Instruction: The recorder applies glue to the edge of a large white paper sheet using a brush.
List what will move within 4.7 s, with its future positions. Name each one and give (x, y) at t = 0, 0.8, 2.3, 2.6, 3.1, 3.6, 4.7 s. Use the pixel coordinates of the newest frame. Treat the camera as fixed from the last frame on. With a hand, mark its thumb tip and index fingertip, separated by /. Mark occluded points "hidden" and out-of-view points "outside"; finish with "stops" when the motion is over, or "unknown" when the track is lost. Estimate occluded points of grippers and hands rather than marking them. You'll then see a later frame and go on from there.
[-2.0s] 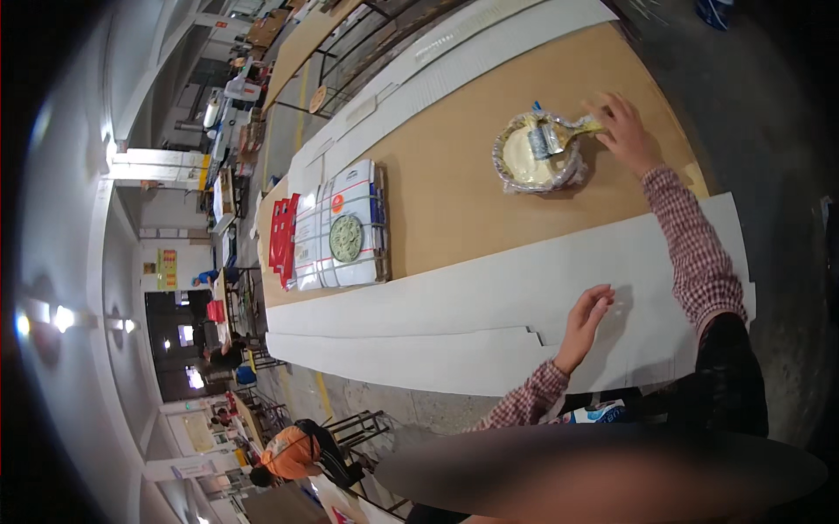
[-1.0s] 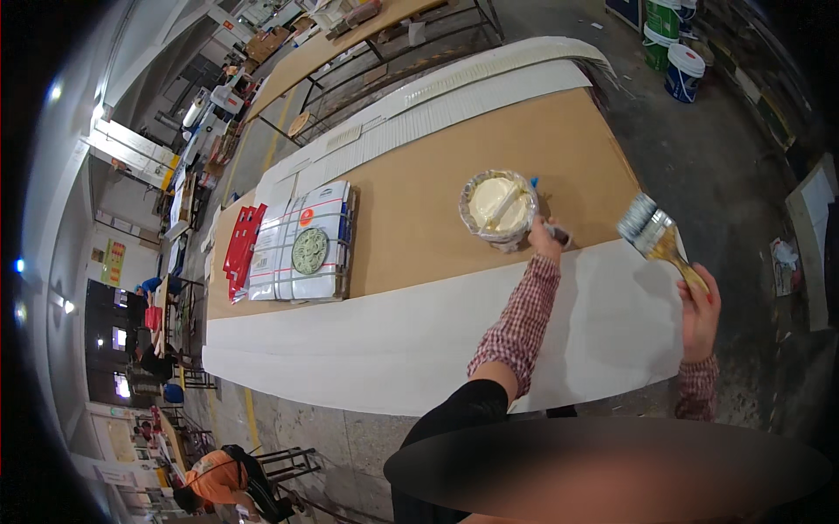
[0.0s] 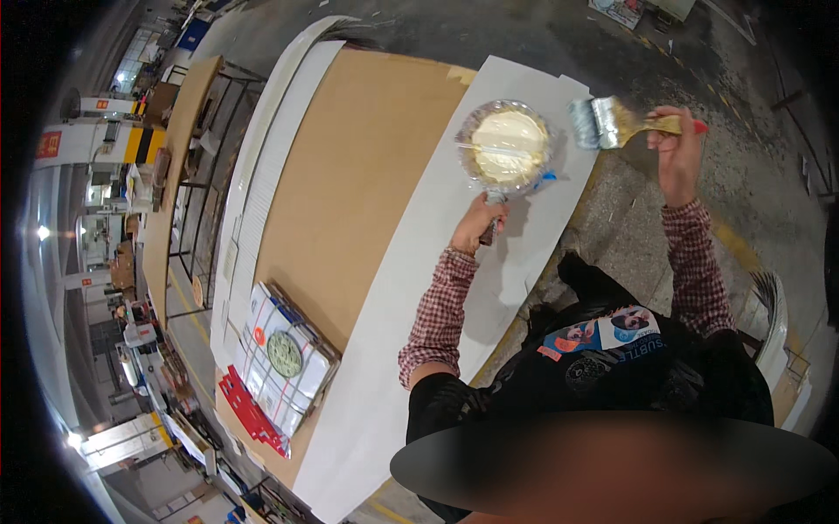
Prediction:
paintbrush with yellow, red-tipped handle: (625, 123) (532, 115) (546, 102) (531, 124) (635, 172) (590, 226) (588, 231)
plastic-lined glue pot with handle: (506, 148) (527, 137) stops
left hand: (505, 207)/(500, 199) (461, 181)/(469, 193) (546, 238)/(534, 211) (542, 233)/(539, 206) (533, 241)/(525, 218) (523, 243)/(522, 220) (523, 245)/(522, 222)
right hand: (682, 112)/(657, 107) (521, 95)/(532, 97) (535, 73)/(546, 81) (516, 110)/(528, 104) (674, 167)/(662, 167) (609, 215)/(604, 220) (599, 221)/(597, 221)

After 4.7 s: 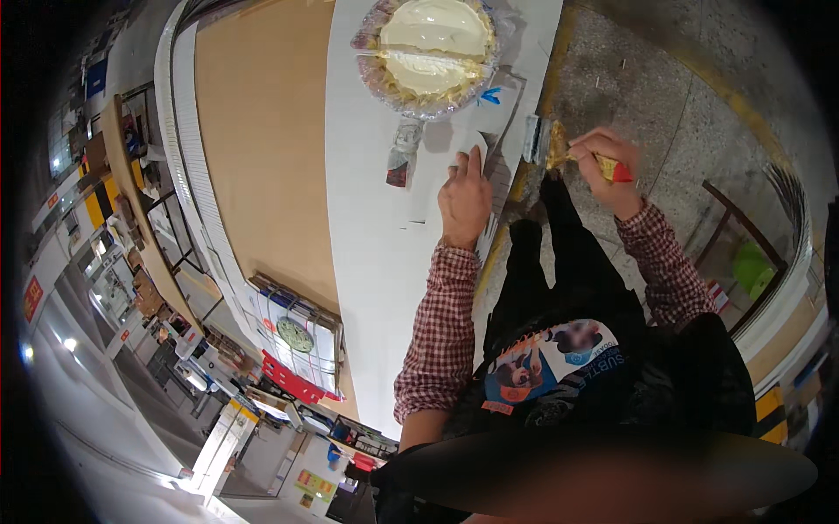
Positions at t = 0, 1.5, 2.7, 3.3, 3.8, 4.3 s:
paintbrush with yellow, red-tipped handle: (565, 148) (574, 119) (584, 190) (557, 188) (542, 219) (559, 241)
left hand: (480, 179)/(471, 149) (480, 179)/(472, 148) (495, 239)/(449, 217) (464, 250)/(447, 224) (470, 247)/(451, 221) (481, 267)/(439, 249)
right hand: (576, 149)/(572, 149) (596, 126)/(591, 123) (606, 201)/(601, 198) (572, 201)/(567, 194) (557, 227)/(554, 222) (574, 248)/(569, 244)

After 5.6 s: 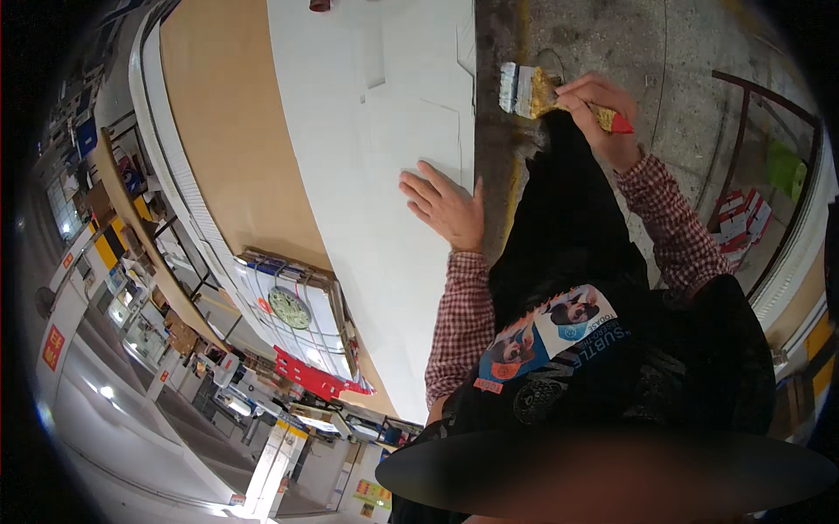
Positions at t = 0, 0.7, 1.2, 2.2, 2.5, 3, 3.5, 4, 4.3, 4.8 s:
paintbrush with yellow, red-tipped handle: (551, 97) (517, 104) (535, 130) outside outside outside (466, 59) (526, 166) (515, 146) (511, 148)
left hand: (475, 178)/(414, 163) (445, 191)/(411, 166) (472, 183)/(417, 168) (482, 206)/(428, 194) unknown
right hand: (566, 99)/(560, 99) (530, 111)/(525, 105) (556, 133)/(550, 131) outside outside unknown

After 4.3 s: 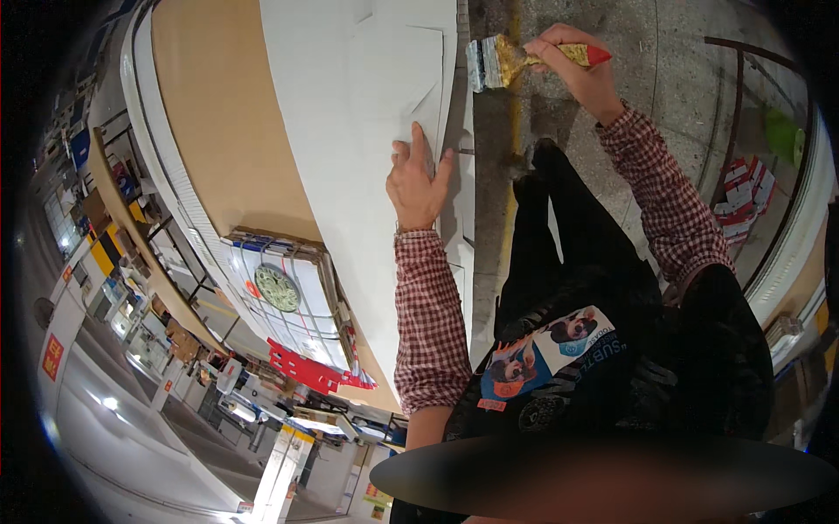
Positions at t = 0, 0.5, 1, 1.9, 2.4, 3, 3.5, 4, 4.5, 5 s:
paintbrush with yellow, red-tipped handle: (519, 59) (514, 61) (514, 89) (518, 94) (517, 139) (532, 137) (519, 149) (538, 200) (511, 184) (514, 226)
left hand: (449, 154)/(415, 125) (453, 153)/(417, 125) (454, 153)/(416, 124) (453, 193)/(418, 169) (460, 190)/(421, 166) (461, 226)/(420, 201) (451, 224)/(417, 201) (475, 231)/(424, 227) (450, 256)/(422, 234) (462, 248)/(424, 227)
right hand: (542, 50)/(530, 49) (536, 55)/(526, 53) (532, 78)/(523, 78) (527, 94)/(523, 92) (527, 135)/(528, 136) (542, 139)/(539, 134) (530, 150)/(528, 146) (549, 203)/(546, 199) (523, 183)/(526, 181) (521, 227)/(519, 225)

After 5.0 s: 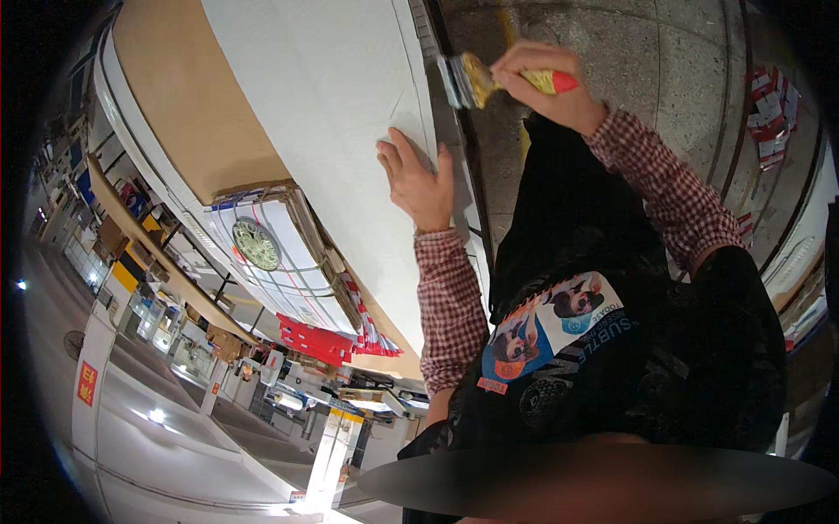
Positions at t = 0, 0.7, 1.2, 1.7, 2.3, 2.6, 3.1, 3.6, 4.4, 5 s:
paintbrush with yellow, red-tipped handle: (490, 81) (476, 69) (497, 122) (512, 124) (498, 139) (515, 189) (506, 165) (504, 183) (507, 204) (506, 221)
left hand: (446, 148)/(392, 129) (441, 189)/(403, 165) (453, 181)/(407, 158) (454, 211)/(404, 197) (450, 213)/(413, 196) (472, 196)/(412, 191) (457, 239)/(424, 218) (459, 236)/(425, 217) (459, 258)/(429, 239) (466, 256)/(431, 239)
right hand: (500, 80)/(498, 79) (489, 69)/(484, 64) (509, 124)/(507, 121) (529, 126)/(523, 122) (511, 141)/(507, 136) (525, 189)/(523, 187) (515, 169)/(511, 165) (515, 185)/(511, 181) (517, 208)/(515, 203) (515, 223)/(513, 219)

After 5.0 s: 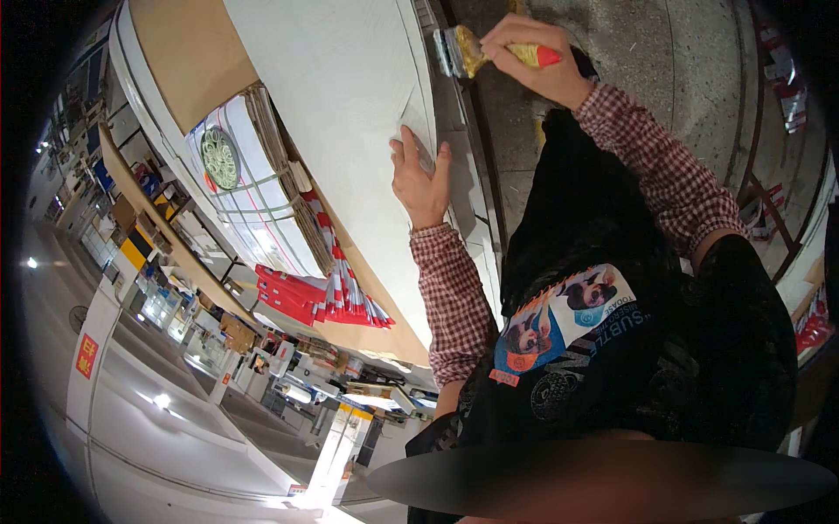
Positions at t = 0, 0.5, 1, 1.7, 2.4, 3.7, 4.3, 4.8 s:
paintbrush with yellow, red-tipped handle: (478, 52) (516, 88) (496, 101) (528, 132) (508, 148) (512, 192) (539, 209) (514, 205)
left hand: (446, 147)/(402, 128) (473, 164)/(412, 156) (454, 177)/(413, 153) (488, 186)/(427, 188) (461, 205)/(426, 188) (468, 236)/(434, 216) (496, 230)/(443, 230) (473, 256)/(442, 237)
right hand: (490, 53)/(488, 51) (532, 89)/(527, 86) (508, 103)/(504, 98) (540, 132)/(540, 128) (518, 150)/(515, 146) (522, 191)/(518, 187) (548, 213)/(546, 207) (522, 212)/(518, 207)

